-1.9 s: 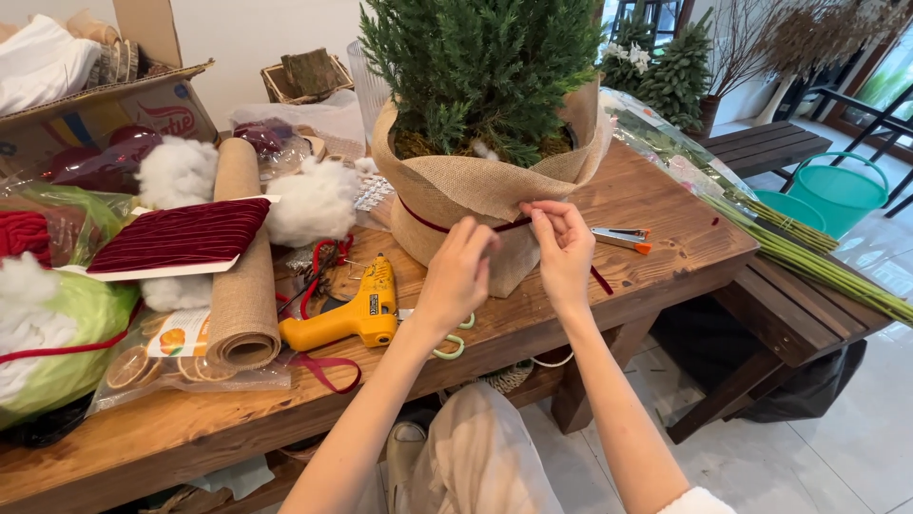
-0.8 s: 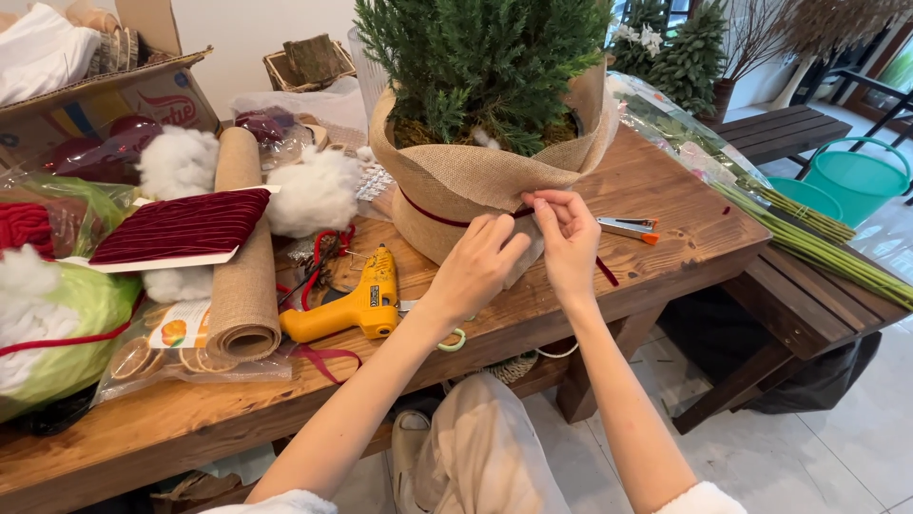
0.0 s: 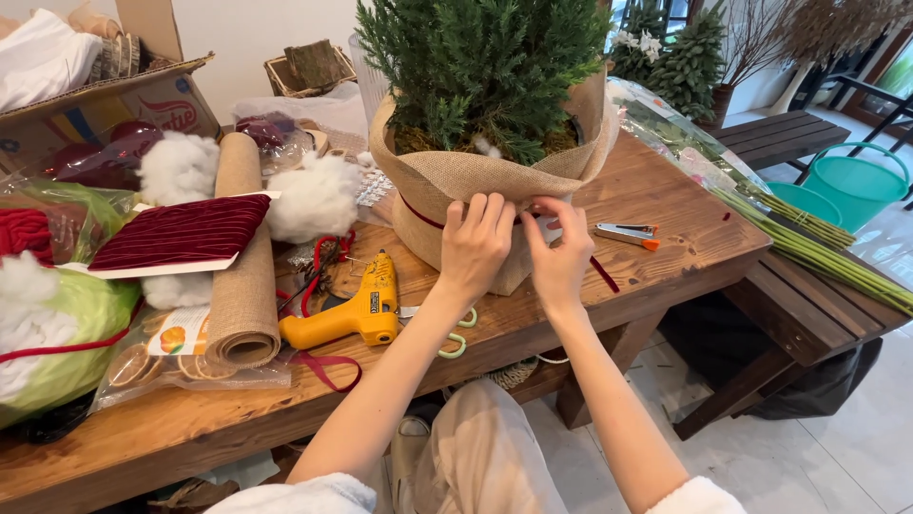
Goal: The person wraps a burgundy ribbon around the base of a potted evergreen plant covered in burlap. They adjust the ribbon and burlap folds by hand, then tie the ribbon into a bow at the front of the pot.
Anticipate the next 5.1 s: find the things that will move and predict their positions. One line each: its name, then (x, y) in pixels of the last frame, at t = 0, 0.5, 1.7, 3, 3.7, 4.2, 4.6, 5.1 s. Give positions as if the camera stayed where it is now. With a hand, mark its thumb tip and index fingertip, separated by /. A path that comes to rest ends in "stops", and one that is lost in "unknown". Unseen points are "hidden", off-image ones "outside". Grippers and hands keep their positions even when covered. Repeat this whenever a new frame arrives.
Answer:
burgundy ribbon length: (438, 226) (447, 227) (465, 232) stops
left hand: (507, 204)/(504, 213) (524, 242)/(505, 256) (528, 252)/(511, 251) (524, 253)/(509, 251) (528, 248)/(514, 249) (529, 251)/(518, 247) (530, 256)/(516, 255) (523, 249)/(512, 251)
right hand: (523, 212)/(533, 202) (519, 210)/(530, 198) (561, 259)/(558, 253) (588, 284)/(590, 293) (584, 286)/(583, 298) (548, 260)/(537, 276) (534, 254)/(522, 264) (535, 257)/(522, 267)

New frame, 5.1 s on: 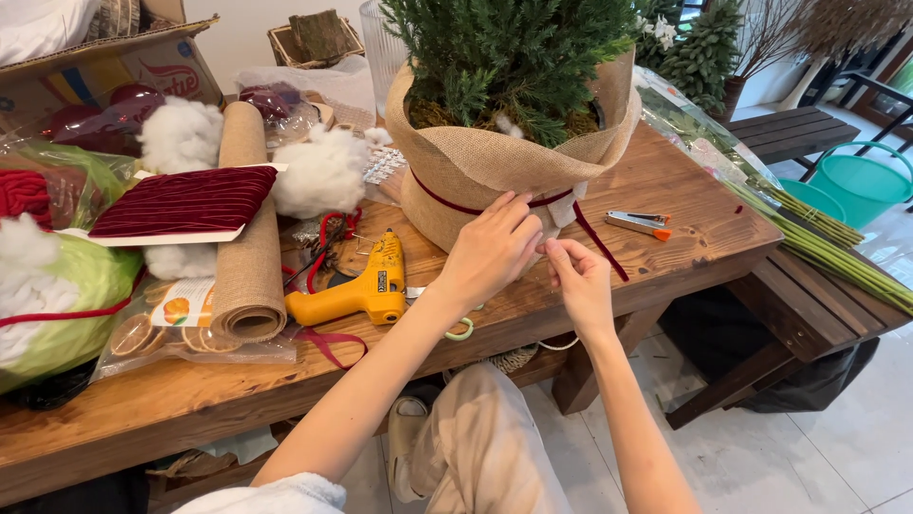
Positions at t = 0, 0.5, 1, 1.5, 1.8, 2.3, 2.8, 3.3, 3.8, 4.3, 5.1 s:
burlap pot wrap: (478, 177) (479, 178) (480, 177) (481, 175) (481, 176) (481, 168) (478, 169) (488, 185) (492, 185) (491, 195) (491, 200)
burgundy ribbon length: (481, 213) (481, 213) (481, 213) (480, 212) (478, 212) (454, 205) (461, 208) (486, 213) (489, 213) (487, 220) (488, 220)
left hand: (541, 232)/(529, 233) (540, 233)/(532, 231) (541, 234)/(530, 235) (543, 224)/(538, 225) (547, 220)/(541, 220) (529, 188)/(528, 193) (526, 180)/(527, 189) (338, 159)/(365, 181) (366, 163)/(335, 157) (399, 160)/(378, 155) (365, 161)/(337, 151)
right hand: (550, 241)/(536, 250) (553, 254)/(544, 245) (554, 251)/(557, 236) (551, 230)/(550, 228) (537, 195)/(541, 185) (535, 197)/(544, 185) (535, 196)/(548, 187) (534, 199)/(550, 189) (560, 206)/(548, 198) (538, 195)/(540, 196) (594, 268)/(625, 243)

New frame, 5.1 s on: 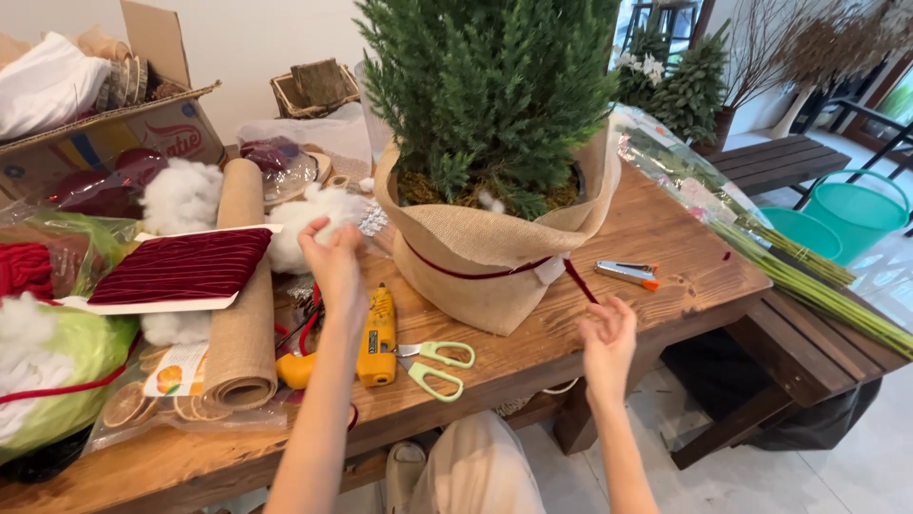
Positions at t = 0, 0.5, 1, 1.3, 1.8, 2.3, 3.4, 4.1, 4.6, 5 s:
burlap pot wrap: (478, 257) (478, 257) (491, 262) (496, 260) (493, 255) (498, 258) (505, 271) (503, 269) (493, 261) (507, 263)
burgundy ribbon length: (475, 277) (476, 276) (495, 287) stops
left hand: (352, 229)/(325, 220) (385, 177)/(387, 179) (403, 234)/(414, 231) (429, 274)/(424, 252) (411, 260)/(388, 240) (334, 179)/(324, 173) (532, 223)/(554, 230) (455, 251)/(456, 253) (379, 229)/(378, 229) (427, 246)/(416, 255)
right hand: (580, 324)/(610, 299) (554, 281)/(556, 261) (579, 247)/(571, 237) (592, 229)/(588, 220) (604, 233)/(597, 217) (598, 220)/(600, 208) (593, 212)/(597, 202) (604, 218)/(591, 207) (598, 217)/(587, 209) (598, 213)/(586, 210)

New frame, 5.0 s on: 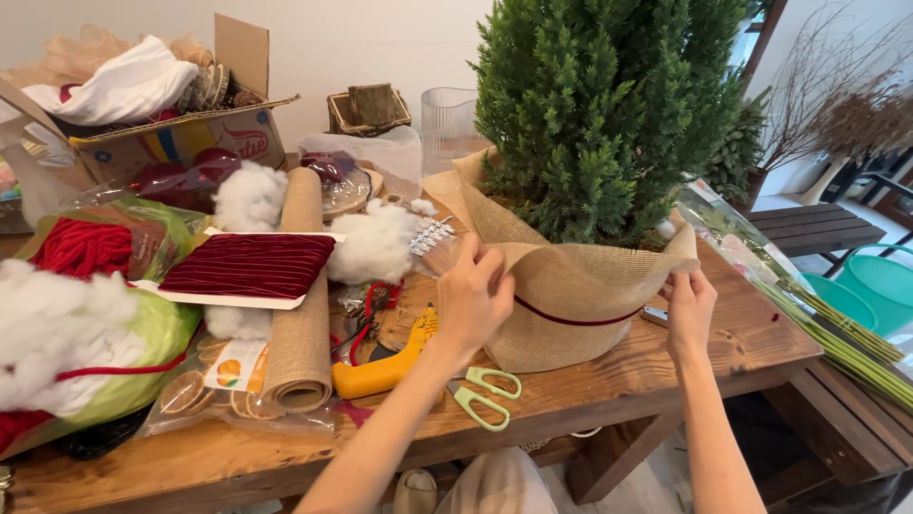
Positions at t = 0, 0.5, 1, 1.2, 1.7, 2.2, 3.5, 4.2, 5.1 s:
left hand: (504, 274)/(494, 281) (560, 271)/(523, 220) (547, 282)/(542, 275) (606, 291)/(557, 269) (578, 263)/(563, 278) (548, 270)/(552, 291) (584, 284)/(610, 266) (587, 295)/(626, 282) (586, 299)/(625, 289)
right hand: (670, 261)/(657, 256) (672, 265)/(661, 259) (675, 265)/(679, 260) (704, 273)/(683, 265) (608, 303)/(677, 274) (654, 271)/(670, 289) (643, 270)/(664, 292) (658, 273)/(692, 260) (619, 265)/(662, 267)

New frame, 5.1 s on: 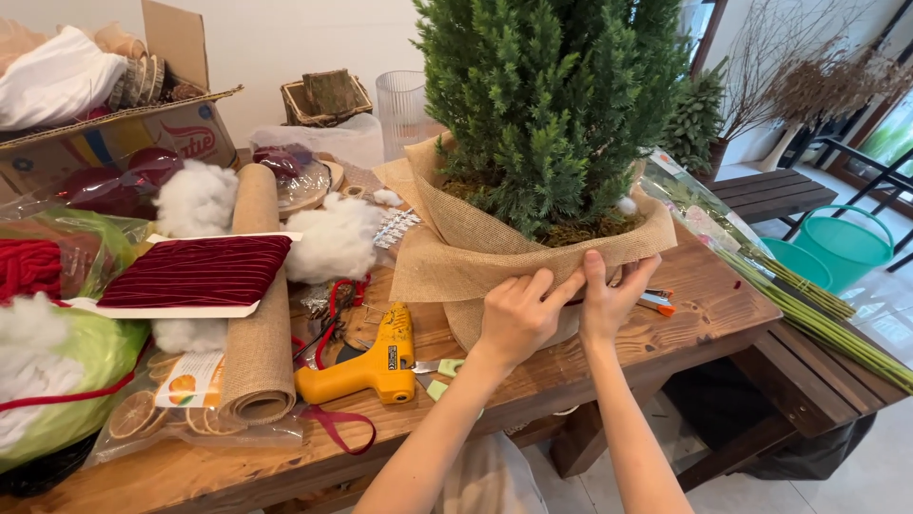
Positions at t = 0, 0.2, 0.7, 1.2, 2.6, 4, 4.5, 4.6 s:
potted evergreen plant: (539, 171) (539, 171) (539, 171) (534, 167) (532, 172) (554, 174) (565, 172) (576, 172)
burlap pot wrap: (528, 278) (531, 279) (522, 284) (517, 282) (519, 271) (523, 269) (546, 288) (555, 284)
burgundy ribbon length: (573, 303) (573, 303) (573, 303) (437, 321) (445, 292) (432, 275) (539, 316) (564, 320)
left hand: (548, 283)/(585, 270) (550, 295)/(572, 271) (429, 266)/(427, 272) (432, 240)/(417, 243) (482, 262)/(405, 238) (478, 258)/(429, 255) (495, 284)/(501, 277) (504, 290)/(514, 272)
right hand: (580, 245)/(623, 244) (584, 246)/(625, 256) (590, 242)/(630, 262) (593, 240)/(623, 261) (619, 242)/(630, 242) (585, 236)/(592, 235) (667, 211)/(656, 201) (675, 217)/(653, 203)

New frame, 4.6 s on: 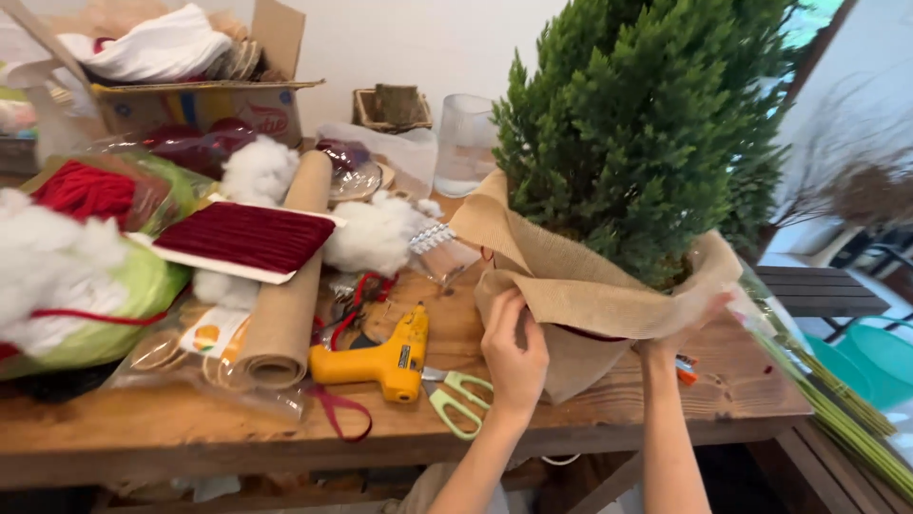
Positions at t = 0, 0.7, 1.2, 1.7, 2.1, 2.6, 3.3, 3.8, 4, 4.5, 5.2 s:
potted evergreen plant: (621, 211) (607, 200) (607, 210) (608, 212) (611, 211) (577, 197) (579, 211) stops
burlap pot wrap: (578, 317) (588, 308) (586, 312) (584, 309) (585, 308) (554, 297) (554, 302) (555, 299) (555, 299) (550, 298) (548, 296)
burgundy ribbon length: (588, 334) (590, 335) (587, 332) (588, 333) (588, 333) (546, 323) stops
left hand: (526, 310)/(539, 294) (548, 340)/(551, 292) (554, 350)/(553, 294) (552, 352)/(555, 298) (546, 347)/(557, 298) (480, 262)/(484, 247) (480, 260)/(484, 248) (478, 263)/(483, 249) (477, 260)/(482, 243) (473, 258)/(478, 241) (477, 261)/(483, 248)
right hand: (714, 277)/(694, 260) (707, 286)/(689, 275) (706, 288)/(680, 290) (702, 284)/(678, 275) (700, 284)/(677, 267) (688, 322)/(676, 314) (682, 322)/(680, 299) (665, 332)/(684, 330) (611, 359)/(623, 351) (577, 397)/(569, 387) (648, 305)/(653, 274)

